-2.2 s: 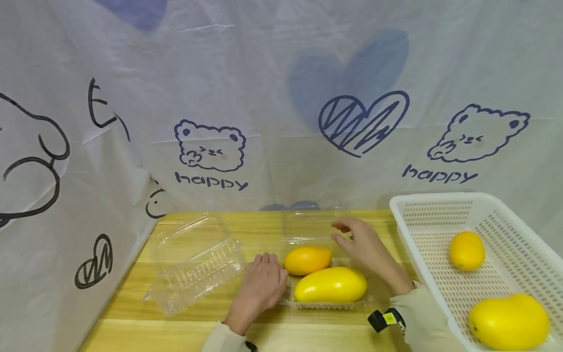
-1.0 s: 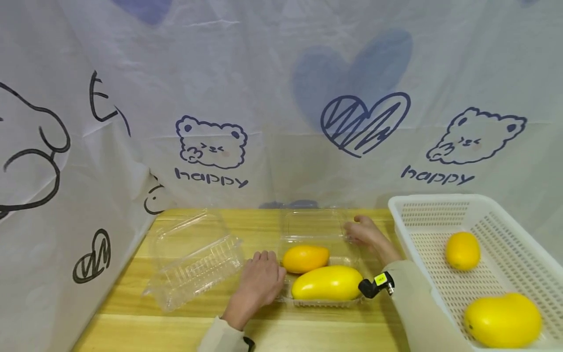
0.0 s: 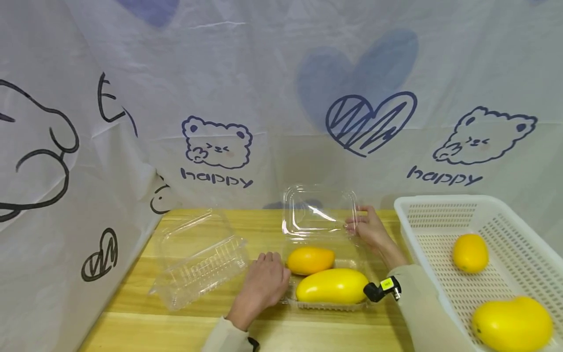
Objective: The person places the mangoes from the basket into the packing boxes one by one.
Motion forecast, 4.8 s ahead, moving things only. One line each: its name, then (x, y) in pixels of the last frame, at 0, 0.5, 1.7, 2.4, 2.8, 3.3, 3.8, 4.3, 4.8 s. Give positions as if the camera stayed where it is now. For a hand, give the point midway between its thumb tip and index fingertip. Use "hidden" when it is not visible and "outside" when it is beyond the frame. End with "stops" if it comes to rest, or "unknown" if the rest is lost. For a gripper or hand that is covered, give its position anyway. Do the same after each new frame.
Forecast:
clear plastic clamshell box with two mangoes: (324, 259) (323, 255) (324, 244) (319, 235) stops
left hand: (280, 264) (280, 262) (280, 245) (282, 230) (281, 225) (276, 236) (277, 236) (280, 238) (281, 239)
right hand: (348, 216) (348, 209) (348, 203) (344, 220) (338, 229) (339, 233) (338, 236) (335, 231) (308, 252)

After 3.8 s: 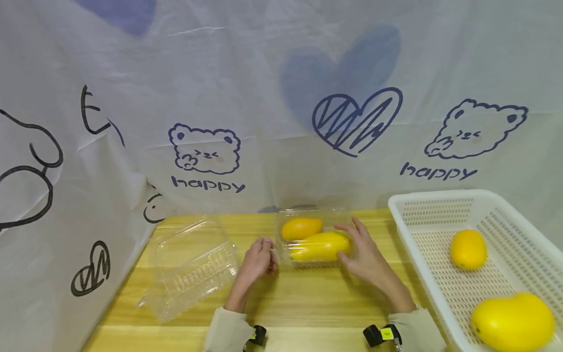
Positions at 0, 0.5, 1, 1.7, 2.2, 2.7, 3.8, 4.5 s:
right hand: (332, 237) (329, 233) (301, 256) (284, 259) (279, 254) (276, 250) (286, 269) (334, 226)

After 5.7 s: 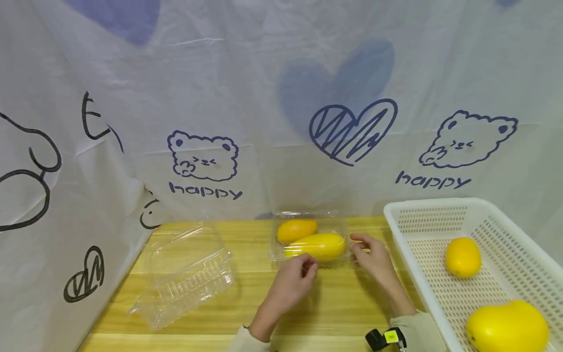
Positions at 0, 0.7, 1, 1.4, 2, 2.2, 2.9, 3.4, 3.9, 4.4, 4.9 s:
left hand: (314, 262) (336, 255) (339, 251) (337, 251) (336, 253) (336, 253) (336, 251) (332, 254) (306, 253) (266, 241) (187, 238)
right hand: (345, 237) (344, 239) (343, 239) (342, 240) (340, 244) (339, 248) (340, 247) (344, 238) (341, 232) stops

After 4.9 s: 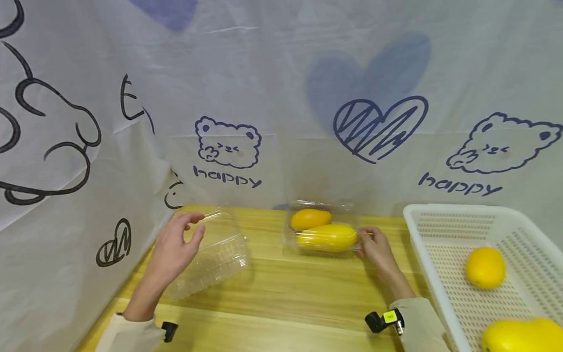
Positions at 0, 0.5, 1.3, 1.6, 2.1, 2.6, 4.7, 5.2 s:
clear plastic clamshell box with two mangoes: (323, 229) (323, 228) (321, 227) (319, 224) (308, 222) (297, 220) (211, 217) (212, 217)
open clear plastic clamshell box: (205, 253) (205, 254) (208, 268) (203, 270) (195, 279) (187, 290) hidden hidden
left hand: (208, 221) (176, 246) (172, 275) (163, 282) (148, 291) (139, 303) unknown
right hand: (355, 228) (356, 228) (353, 226) (351, 225) (340, 222) (327, 220) (244, 215) (265, 213)

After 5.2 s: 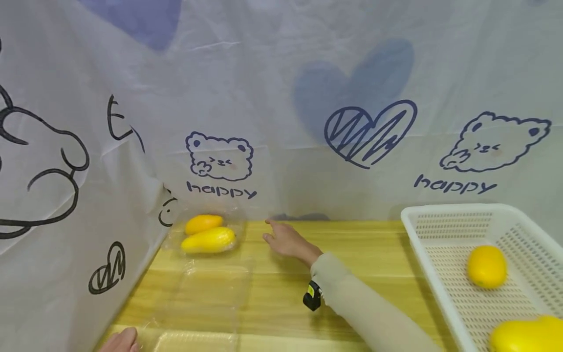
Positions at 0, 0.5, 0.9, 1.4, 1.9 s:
open clear plastic clamshell box: hidden hidden (252, 316) (281, 308) (302, 287)
right hand: (262, 224) (287, 219) (313, 216) (345, 225) (380, 237)

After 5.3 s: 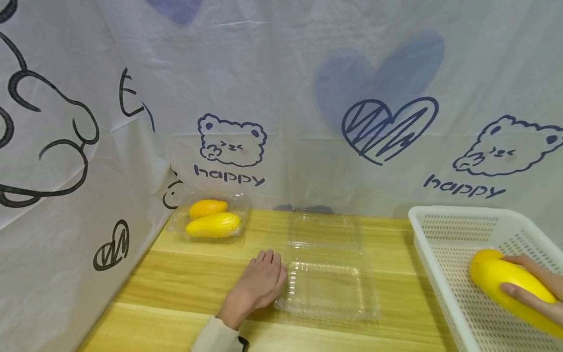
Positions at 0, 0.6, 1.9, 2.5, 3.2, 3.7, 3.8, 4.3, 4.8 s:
large yellow mango: (513, 287) (494, 272) (432, 266) (397, 257) (370, 257) (345, 257) (342, 258) (333, 264) (325, 282)
right hand: (487, 262) (465, 250) (405, 251) (375, 245) (353, 245) (334, 248) (331, 250) (324, 256) (317, 272)

